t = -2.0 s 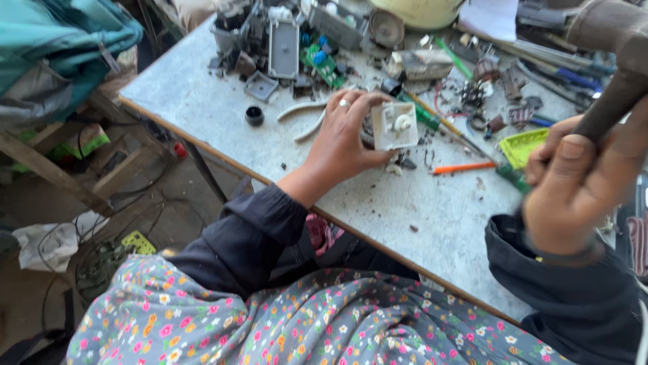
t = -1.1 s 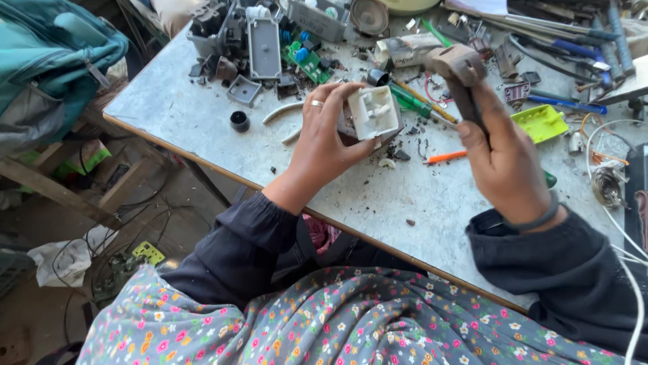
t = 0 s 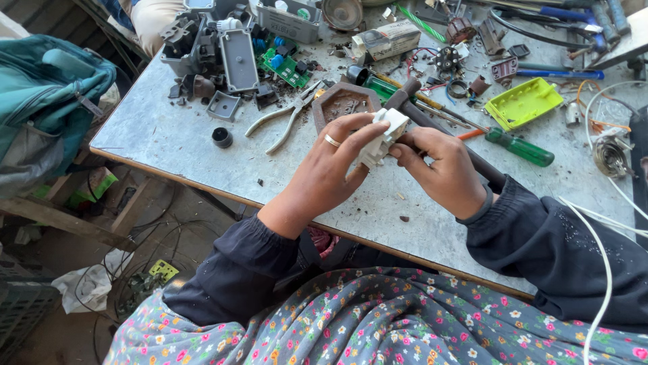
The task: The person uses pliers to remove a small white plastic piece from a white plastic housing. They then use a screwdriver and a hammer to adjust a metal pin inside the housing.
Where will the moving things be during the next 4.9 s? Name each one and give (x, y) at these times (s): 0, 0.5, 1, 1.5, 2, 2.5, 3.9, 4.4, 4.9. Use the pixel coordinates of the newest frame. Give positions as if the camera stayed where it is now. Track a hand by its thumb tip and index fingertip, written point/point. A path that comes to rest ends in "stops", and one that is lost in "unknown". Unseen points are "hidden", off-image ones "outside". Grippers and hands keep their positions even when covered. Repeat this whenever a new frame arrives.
white plastic housing: (383, 137) (381, 141) (377, 142) (372, 144) (372, 145) (371, 151) (367, 157) (364, 159) (363, 164)
left hand: (367, 166)/(385, 124) (382, 183)/(376, 114) (372, 253)/(348, 203) (363, 289)/(344, 250) (366, 232)/(356, 193) (362, 171)/(358, 156) (351, 157)/(345, 161) (345, 155)/(341, 163) (338, 152)/(338, 167)
right hand: (395, 153)/(395, 143) (397, 154)/(399, 138) (396, 157)/(399, 142) (390, 159)/(391, 143) (392, 159)/(397, 146) (390, 163)/(388, 144) (386, 161)/(378, 149) (389, 155)/(382, 149) (383, 172)/(386, 156)

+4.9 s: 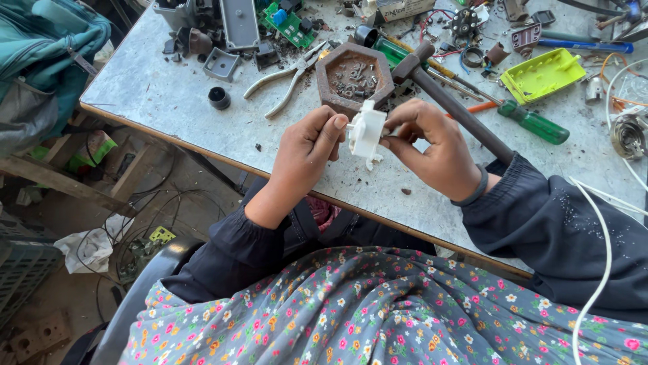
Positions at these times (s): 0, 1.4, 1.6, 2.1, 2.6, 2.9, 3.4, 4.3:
white plastic housing: (367, 133) (297, 84) (255, 73) (299, 45) (302, 34) (291, 54) (286, 88) (320, 112)
metal pliers: hidden hidden hidden (301, 84) (313, 83) (315, 97) (334, 131) (354, 159)
left hand: (339, 118)/(340, 136) (278, 106)/(294, 96) (255, 99)/(268, 84) (293, 53)/(281, 56) (293, 46)/(289, 54) (277, 64)/(290, 63) (269, 109)/(283, 103) (304, 135)/(313, 112)
right hand: (387, 143)/(391, 125) (459, 84)/(458, 75) (458, 87)/(447, 82) (458, 90)/(446, 79) (460, 92)/(449, 82) (457, 93)/(446, 75) (375, 185)/(357, 165) (380, 155)/(374, 139)

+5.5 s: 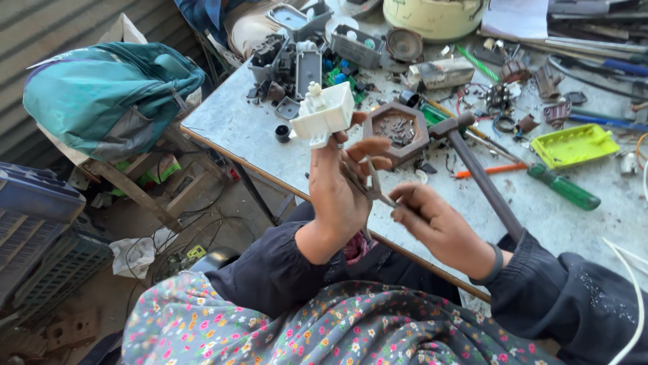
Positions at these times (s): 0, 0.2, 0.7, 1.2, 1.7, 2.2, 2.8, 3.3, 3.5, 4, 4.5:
white plastic housing: (323, 113) (336, 113) (356, 127) (371, 140) (375, 144) (376, 141) (372, 140) (377, 142) stops
metal pliers: (373, 191) (377, 190) (416, 170) (413, 163) (408, 166) (412, 160) (411, 160) (412, 161) (410, 159) (410, 145) (411, 144)
left hand: (327, 138)/(344, 124) (332, 135)/(355, 133) (346, 146)/(354, 134) (357, 157)/(357, 146) (361, 160)/(359, 152) (363, 157)/(359, 151) (360, 157)/(358, 151) (364, 158)/(359, 154) (364, 154)/(359, 149) (368, 151)/(361, 145) (371, 152)/(364, 146)
right hand: (398, 215)/(392, 199) (391, 221)/(382, 217) (429, 205)/(407, 178) (420, 208)/(408, 170) (412, 203)/(408, 173) (419, 189)/(419, 179) (427, 184)/(415, 171) (423, 188)/(416, 173) (421, 188)/(414, 171) (421, 179)/(416, 161) (418, 178)/(413, 162)

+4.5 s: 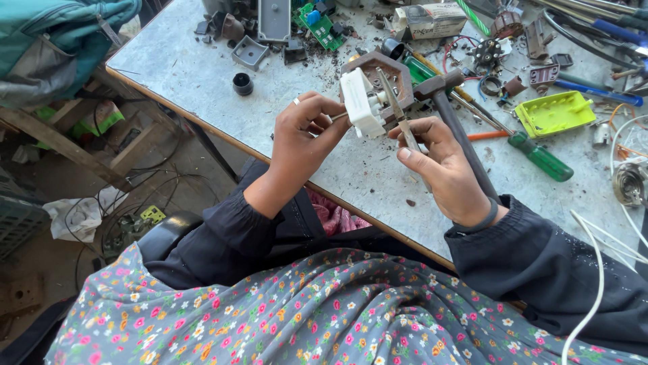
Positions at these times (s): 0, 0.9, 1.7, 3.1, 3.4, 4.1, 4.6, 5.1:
white plastic housing: (361, 102) (359, 114) (357, 126) (365, 142) (366, 143) (366, 148) (368, 146) (363, 142)
metal pliers: (398, 112) (399, 131) (391, 138) (392, 163) (404, 154) (448, 135) (434, 148) (408, 168)
left hand: (351, 119)/(344, 112) (343, 129)/(340, 123) (338, 139)/(343, 131) (349, 147)/(353, 139) (351, 154)/(353, 143) (353, 163)/(363, 161) (353, 159)/(360, 148) (349, 155)/(354, 148)
right hand: (404, 153)/(399, 133) (396, 178)/(405, 145) (388, 199)/(398, 153) (379, 195)/(414, 165) (399, 183)/(414, 144) (445, 146)/(451, 127) (449, 178)/(414, 152) (406, 207)/(391, 179)

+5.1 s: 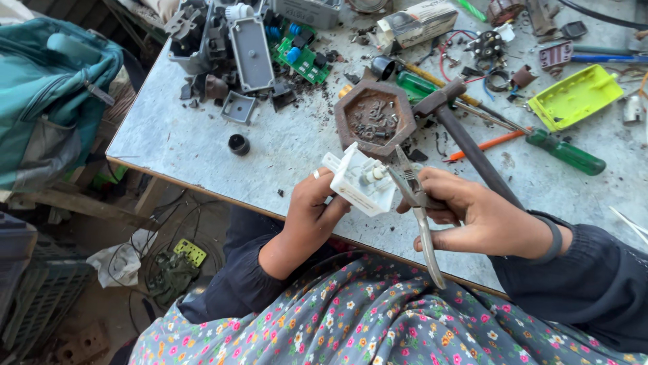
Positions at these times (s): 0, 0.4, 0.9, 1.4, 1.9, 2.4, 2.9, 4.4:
white plastic housing: (362, 180) (370, 191) (391, 192) (378, 183) (388, 190) (379, 183) (379, 187) (353, 183)
metal pliers: (417, 201) (410, 210) (428, 211) (410, 180) (421, 183) (421, 174) (426, 180) (414, 183)
left hand: (352, 197)/(354, 189) (360, 206)/(362, 192) (374, 208)/(368, 199) (363, 199)/(375, 180) (369, 206)/(382, 190) (371, 202)/(370, 201) (368, 200)/(371, 213) (372, 210)/(359, 148)
right hand: (422, 245)/(401, 215) (422, 236)/(415, 209) (417, 250)/(420, 193) (420, 198)/(410, 161) (417, 191)/(417, 157) (429, 182)/(422, 159) (436, 192)/(424, 167) (431, 212)/(419, 181)

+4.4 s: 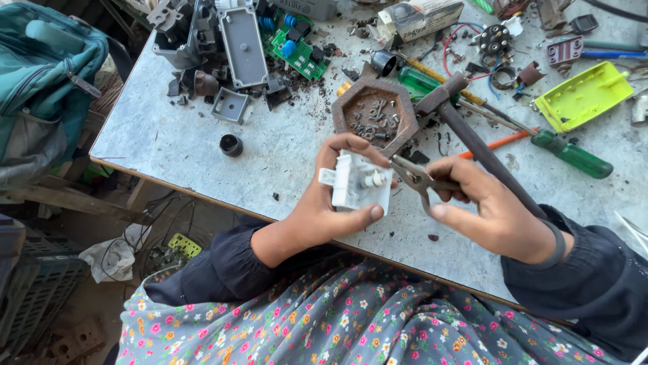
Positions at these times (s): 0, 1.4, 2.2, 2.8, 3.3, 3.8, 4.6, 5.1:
white plastic housing: (359, 182) (369, 206) (363, 199) (362, 200) (365, 206) (354, 194) (374, 222) (339, 180)
metal pliers: (421, 181) (406, 204) (404, 203) (411, 191) (413, 204) (477, 161) (418, 188) (376, 176)
left hand: (379, 211)/(365, 146) (395, 228)/(375, 181) (393, 221)/(365, 172) (398, 221)/(365, 172) (389, 232)/(379, 182) (380, 218)/(360, 171) (380, 249)/(406, 183) (349, 201)/(357, 123)
right hand: (439, 211)/(426, 180) (402, 245)/(411, 194) (395, 242)/(412, 191) (419, 208)/(407, 169) (427, 204)/(417, 183) (444, 185)/(438, 178) (421, 208)/(415, 184) (466, 296)/(444, 265)

